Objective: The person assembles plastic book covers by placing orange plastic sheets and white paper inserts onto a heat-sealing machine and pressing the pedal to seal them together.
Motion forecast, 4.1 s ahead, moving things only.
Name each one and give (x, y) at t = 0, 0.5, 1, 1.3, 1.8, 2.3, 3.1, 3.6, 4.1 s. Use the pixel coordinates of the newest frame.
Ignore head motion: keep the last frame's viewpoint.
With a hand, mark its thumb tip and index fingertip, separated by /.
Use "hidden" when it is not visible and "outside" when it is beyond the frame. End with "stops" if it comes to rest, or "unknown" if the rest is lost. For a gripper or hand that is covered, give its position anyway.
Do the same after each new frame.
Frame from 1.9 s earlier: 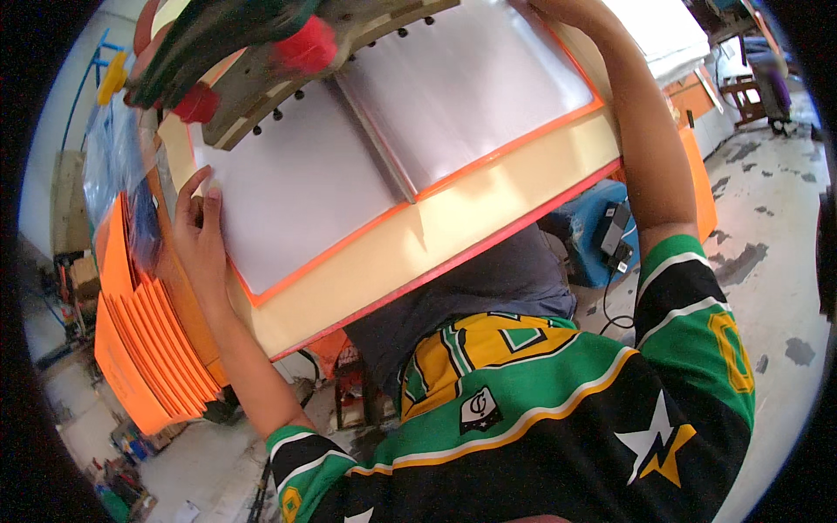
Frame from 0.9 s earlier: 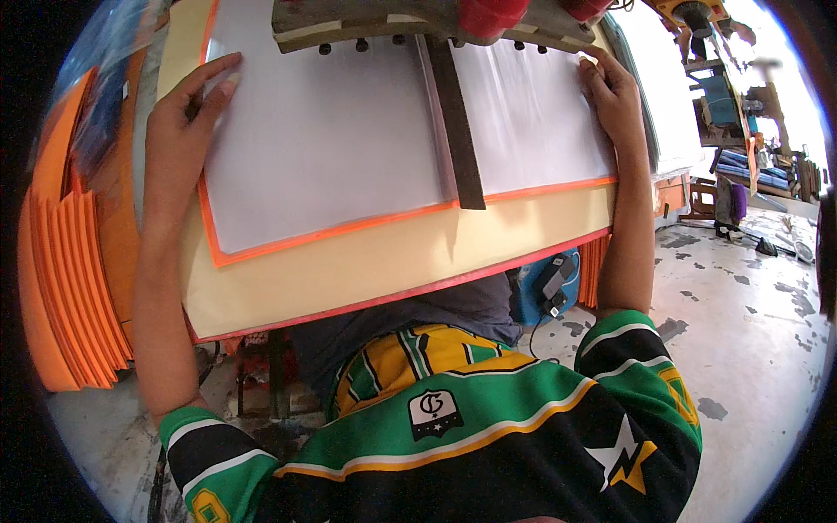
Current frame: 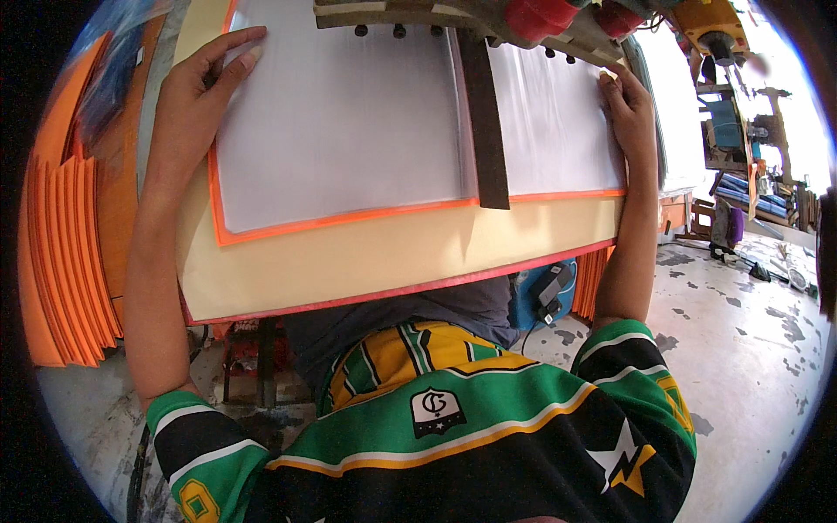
translucent white plastic sleeve inserts: (451, 78) (450, 82) (451, 88) (438, 83) (430, 83) (426, 86) (439, 84) (442, 96) (451, 85)
left hand: (251, 56)/(259, 35) (252, 55)/(257, 33) (244, 54)/(253, 29) (234, 55)/(235, 36) (223, 62)/(227, 40) (222, 64)/(221, 44) (244, 60)/(252, 35) (242, 83)/(258, 50) (244, 91)/(263, 45)
right hand: (603, 76)/(599, 60) (604, 79)/(603, 67) (606, 77)/(596, 62) (602, 77)/(593, 60) (601, 76)/(591, 61) (597, 76)/(588, 60) (599, 82)/(591, 64) (611, 105)/(607, 92) (648, 140)/(651, 128)

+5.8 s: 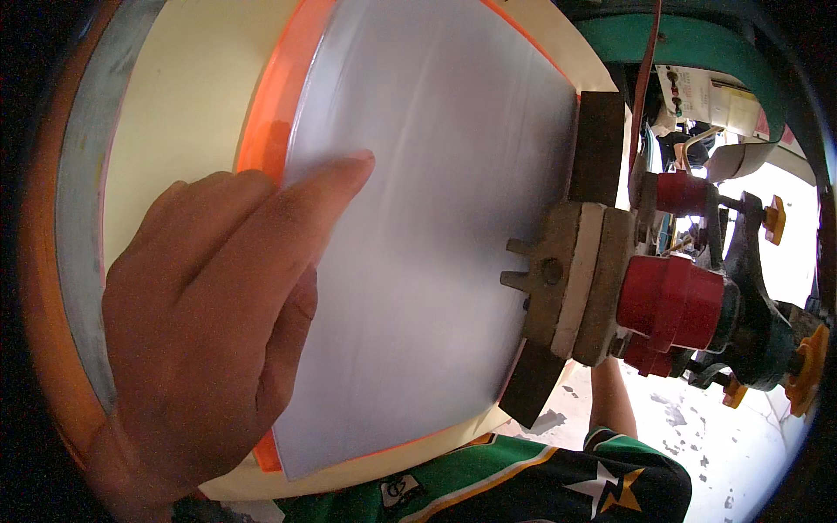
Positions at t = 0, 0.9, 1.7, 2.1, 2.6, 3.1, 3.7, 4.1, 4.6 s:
translucent white plastic sleeve inserts: (477, 242) (476, 240) (496, 257) (520, 253) (539, 293) (552, 286) (546, 279) (547, 276) (563, 291)
left hand: (293, 249)/(331, 183) (300, 254)/(326, 186) (333, 200)/(354, 142) (298, 171)/(321, 95) (263, 366)/(260, 320) (244, 348)/(241, 300) (258, 369)/(264, 330) (273, 378)/(276, 334) (283, 372)/(262, 316)
right hand: (612, 295)/(615, 284) (612, 289)/(614, 278) (612, 271)/(612, 260) (616, 268)/(621, 243) (584, 319)/(588, 302) (582, 321)/(586, 305) (577, 319)/(582, 304) (583, 318)/(591, 302) (602, 323)/(617, 302)

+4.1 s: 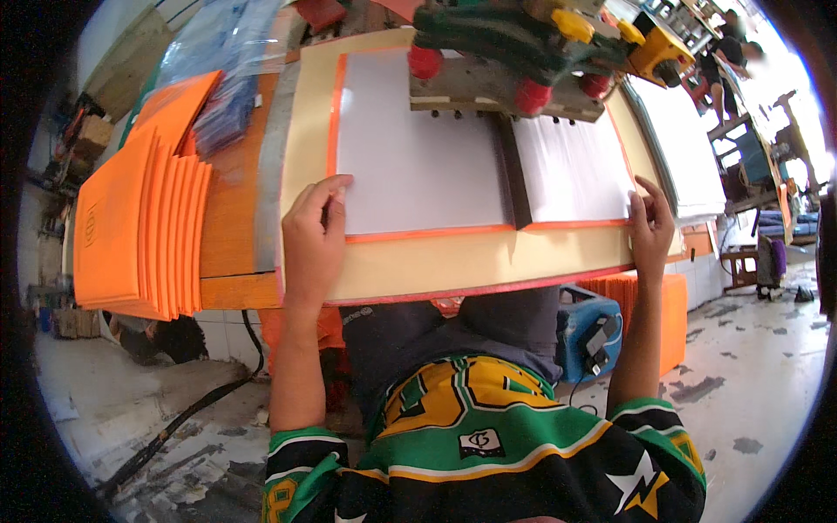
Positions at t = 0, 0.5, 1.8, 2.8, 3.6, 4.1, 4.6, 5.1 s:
translucent white plastic sleeve inserts: (497, 131) (499, 126) (678, 326) (593, 293) (624, 308) (630, 303) (610, 293) (582, 279)
left hand: (339, 193)/(345, 181) (343, 189)/(340, 178) (637, 400)/(687, 341) (604, 399)/(618, 362) (462, 320)/(514, 289) (512, 313)/(514, 267) (491, 282)/(489, 253) (439, 265)/(434, 239)
right hand: (634, 196)/(635, 181) (639, 181)/(646, 159) (781, 338)/(805, 322) (734, 282)/(706, 254) (735, 275)/(728, 257) (715, 275)/(705, 256) (682, 247)/(672, 233) (636, 210)/(631, 199)

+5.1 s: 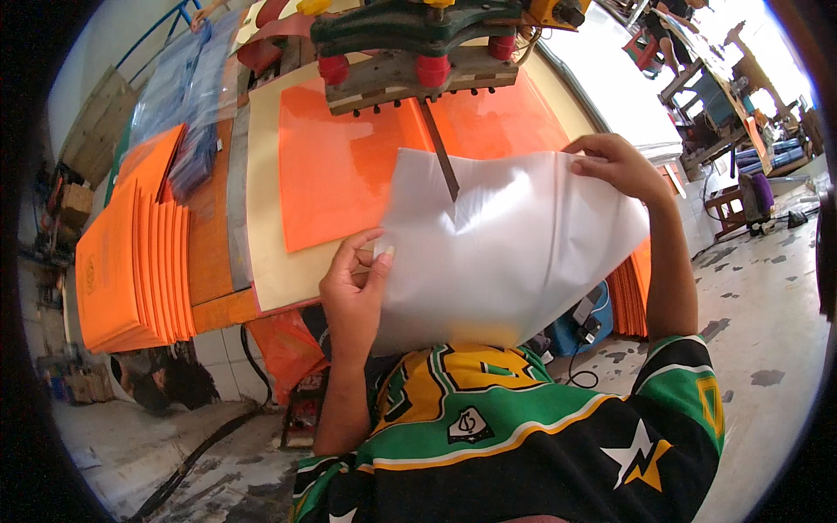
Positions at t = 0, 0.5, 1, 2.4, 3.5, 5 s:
translucent white plastic sleeve inserts: (530, 242) (492, 238) (465, 226) (433, 161) (428, 145) (425, 133)
left hand: (387, 255)/(379, 233) (352, 247)/(343, 227) (303, 234)/(298, 217) (282, 170)/(285, 160) (287, 149)/(293, 143) (282, 150)/(280, 137)
right hand: (573, 166)/(570, 157) (528, 153)/(531, 145) (526, 120)/(531, 109) (562, 125)/(564, 123) (553, 108)/(551, 102) (543, 106)/(546, 99)

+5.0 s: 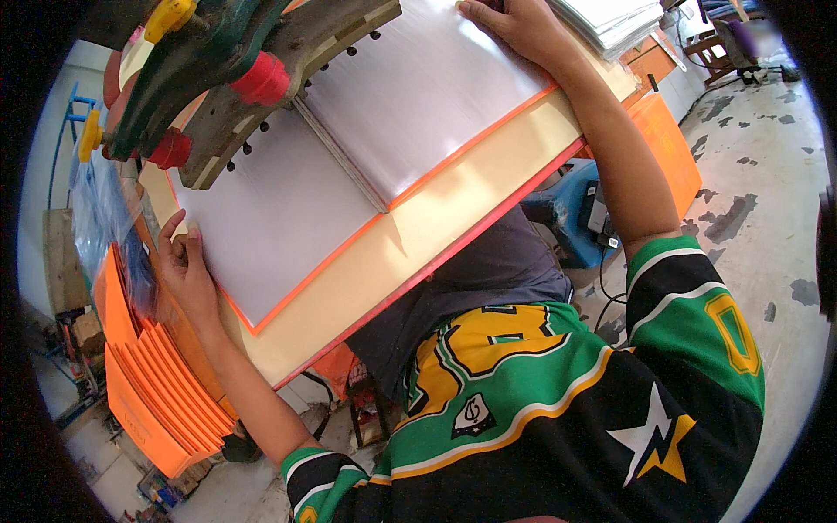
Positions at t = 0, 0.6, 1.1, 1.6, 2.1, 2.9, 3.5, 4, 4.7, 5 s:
translucent white plastic sleeve inserts: (320, 115) (317, 124) (326, 122) (317, 131) (314, 127) (316, 127) (330, 117) (368, 104) (371, 107) (359, 109)
left hand: (192, 225)/(185, 211) (214, 250)/(196, 227) (242, 301)/(236, 285) (237, 306)/(233, 287) (240, 306)/(236, 286) (240, 308)/(236, 288) (273, 328)/(269, 301) (256, 332)/(249, 295) (249, 327)/(243, 293) (250, 329)/(242, 293)
right hand: (463, 4)/outside (488, 18)/outside (529, 60)/(518, 43) (539, 58)/(527, 49) (543, 54)/(530, 45) (543, 57)/(529, 49) (580, 66)/(569, 62) (625, 86)/(617, 68) (618, 94)/(620, 68) (609, 80)/(604, 60)

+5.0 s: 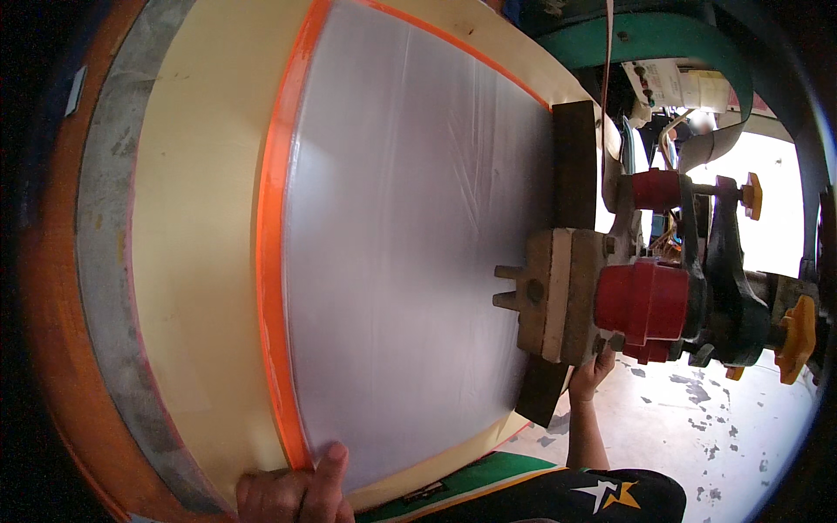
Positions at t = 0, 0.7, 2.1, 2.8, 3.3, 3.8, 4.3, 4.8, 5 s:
translucent white plastic sleeve inserts: (484, 246) (524, 288) (555, 309) (556, 309) (568, 329) (573, 337) stops
open orange plastic book cover: (480, 246) (480, 246) (480, 246) (480, 246) (503, 240) (505, 244) stops
left hand: (306, 489)/(338, 453) (298, 452)/(310, 422) (299, 449)/(292, 412) (285, 442)/(243, 418) (279, 473)/(243, 433) (321, 470)/(269, 461) (326, 475)/(276, 458) stops
right hand: (593, 346)/(598, 331) (589, 331)/(588, 318) (587, 320)/(591, 308) (595, 322)/(591, 318) (601, 331)/(594, 324) (603, 334)/(600, 325) (605, 337)/(598, 327) stops

